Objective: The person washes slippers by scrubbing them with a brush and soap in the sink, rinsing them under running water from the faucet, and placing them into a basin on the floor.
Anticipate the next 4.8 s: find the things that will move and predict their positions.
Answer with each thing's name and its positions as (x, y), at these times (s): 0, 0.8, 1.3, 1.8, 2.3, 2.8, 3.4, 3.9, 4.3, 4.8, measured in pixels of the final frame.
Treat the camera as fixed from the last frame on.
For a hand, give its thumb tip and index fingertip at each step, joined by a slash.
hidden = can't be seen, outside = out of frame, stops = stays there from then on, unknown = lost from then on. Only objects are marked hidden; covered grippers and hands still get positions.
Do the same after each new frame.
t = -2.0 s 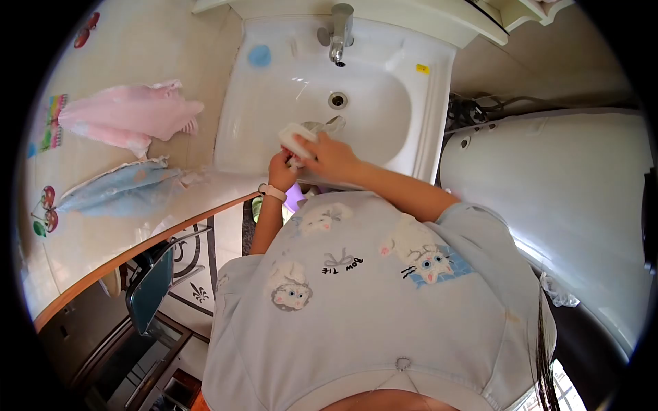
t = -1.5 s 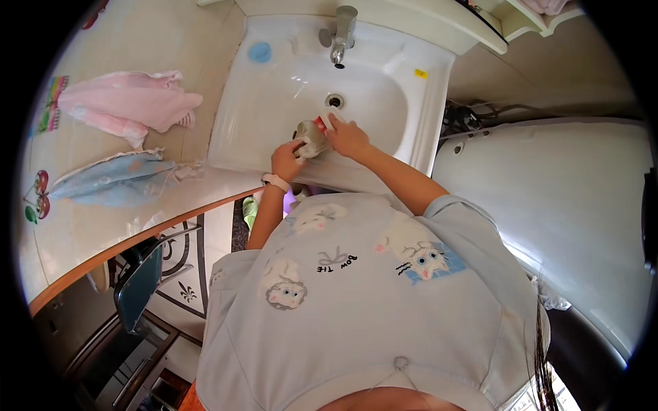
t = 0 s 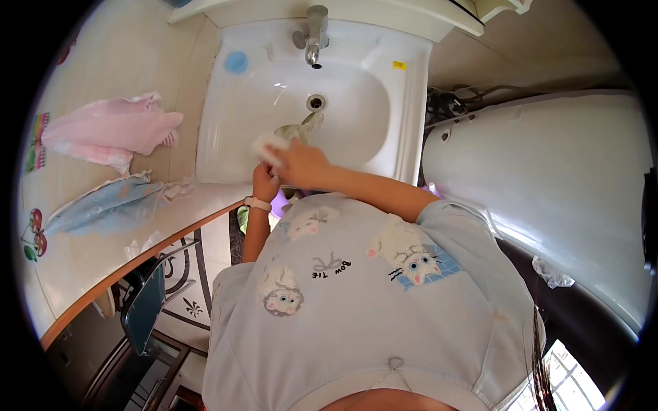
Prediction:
white scrub brush with red bristles: (270, 148) (301, 37) (300, 28) (372, 72) (378, 103) (390, 111) (378, 114) (378, 123) (376, 108) (345, 81)
olive green slipper: (295, 134) (319, 94) (329, 94) (332, 105) (318, 98) (318, 83) (303, 92) (307, 90) (322, 79) (319, 83)
left hand: (281, 174)/(279, 159) (306, 120)/(305, 101) (303, 96)/(311, 81) (331, 63)/(322, 71) (307, 88)/(308, 80) (298, 81)/(300, 70) (275, 104)/(274, 93) (279, 99)/(283, 91) (297, 90)/(301, 89) (296, 88)/(305, 85)
right hand: (282, 171)/(270, 145) (298, 46)/(299, 39) (297, 34)/(301, 30) (370, 77)/(368, 71) (380, 107)/(376, 100) (391, 116)/(388, 110) (378, 116)/(375, 115) (378, 123)/(376, 123) (377, 110)/(373, 109) (352, 81)/(344, 79)

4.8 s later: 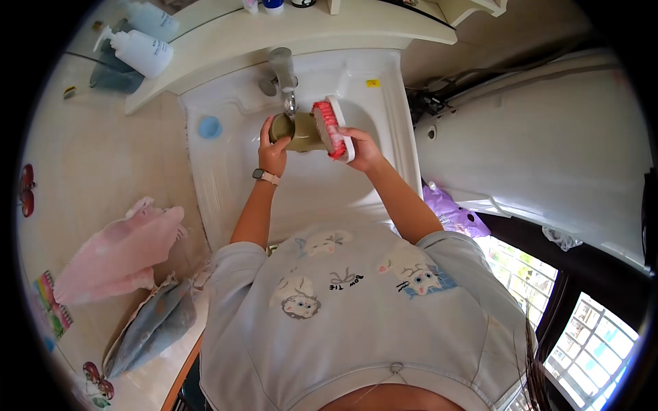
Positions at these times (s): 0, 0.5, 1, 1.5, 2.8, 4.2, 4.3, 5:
white scrub brush with red bristles: (333, 128) (327, 125) (327, 137) (352, 125) (361, 124) (309, 96) (292, 87) (286, 111)
olive green slipper: (304, 132) (309, 130) (320, 136) (277, 135) (285, 129) (300, 138) (289, 140) (250, 170)
left hand: (282, 143)/(291, 138) (287, 131)/(286, 119) (293, 121)/(297, 114) (250, 129)/(251, 121) (256, 143)/(263, 134) (260, 133)/(265, 128) (252, 138)/(255, 132) (244, 227)/(227, 215)
right hand: (341, 128)/(330, 126) (334, 126)/(325, 125) (332, 141)/(322, 136) (359, 124)/(350, 123) (365, 128)/(356, 118) (317, 115)/(307, 86) (304, 106)/(292, 79) (293, 124)/(283, 105)

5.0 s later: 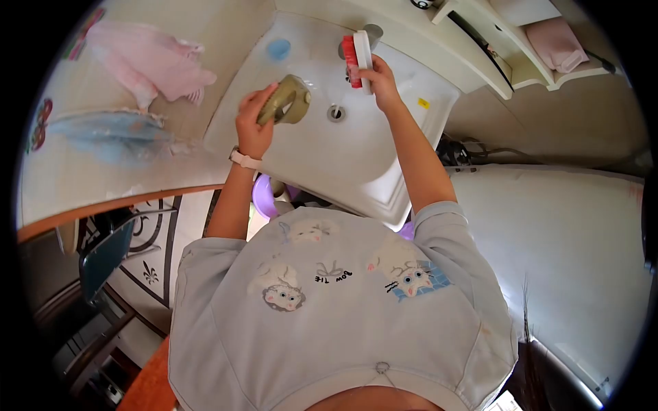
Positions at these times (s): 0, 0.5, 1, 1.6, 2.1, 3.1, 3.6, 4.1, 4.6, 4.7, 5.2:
white scrub brush with red bristles: (358, 62) (362, 121) (371, 174) (358, 187) (355, 185) (362, 179) (359, 186) (347, 187) (352, 185) (354, 182) (390, 56)
olive green slipper: (285, 101) (239, 164) (249, 215) (276, 196) (276, 196) (276, 196) (271, 191) (257, 206) (235, 231) (239, 219) (335, 126)
left hand: (262, 104)/(261, 81) (219, 215)/(222, 208) (231, 236)/(232, 235) (235, 252)/(240, 253) (231, 284)/(235, 281) (262, 258)/(259, 255) (278, 199)/(274, 189) (267, 221)/(267, 219) (231, 253)/(230, 250) (234, 245)/(230, 240) (310, 131)/(313, 126)
right hand: (356, 73)/(358, 59) (367, 129)/(363, 120) (373, 176)/(368, 168) (363, 187)/(359, 178) (352, 183)/(356, 174) (357, 176)/(364, 170) (356, 185)/(359, 179) (344, 182)/(347, 179) (353, 181)/(352, 179) (357, 178)/(356, 173) (395, 54)/(383, 54)

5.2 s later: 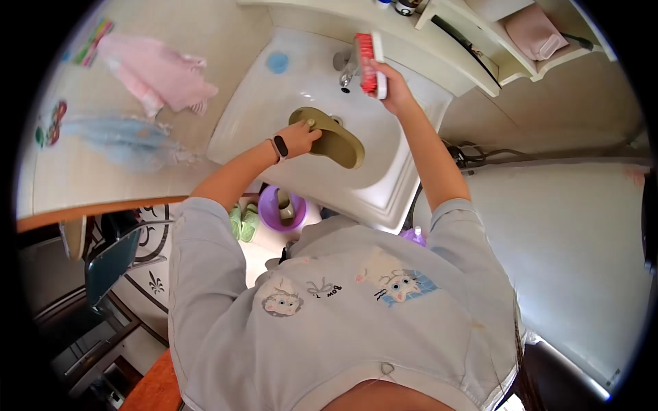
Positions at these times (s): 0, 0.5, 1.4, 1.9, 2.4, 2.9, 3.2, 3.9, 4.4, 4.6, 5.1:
white scrub brush with red bristles: (370, 65) (356, 54) (359, 49) (360, 49) (359, 50) (380, 74) (377, 101) (356, 94) (353, 100) (354, 99) (370, 63)
olive green slipper: (328, 137) (333, 107) (340, 98) (337, 99) (326, 111) (338, 108) (347, 98) (293, 132) (302, 139) (281, 146) (253, 239)
chrome faucet lever: (355, 55) (361, 44) (362, 43) (361, 43) (362, 43) (360, 46) stops
left hand: (305, 144)/(307, 139) (309, 112)/(311, 110) (322, 99)/(322, 100) (328, 96)/(330, 96) (321, 117)/(322, 111) (336, 87)/(339, 88) (337, 87)/(340, 92) (306, 131)/(296, 137) (293, 120)/(301, 121) (264, 139)/(275, 134) (254, 238)/(247, 231)
right hand: (374, 62)/(364, 64) (357, 54)/(349, 57) (364, 51)/(354, 51) (363, 51)/(354, 51) (362, 53)/(356, 54) (380, 78)/(371, 69) (383, 99)/(368, 92) (367, 91)/(348, 82) (365, 94)/(347, 88) (365, 93)/(348, 86) (368, 65)/(363, 55)

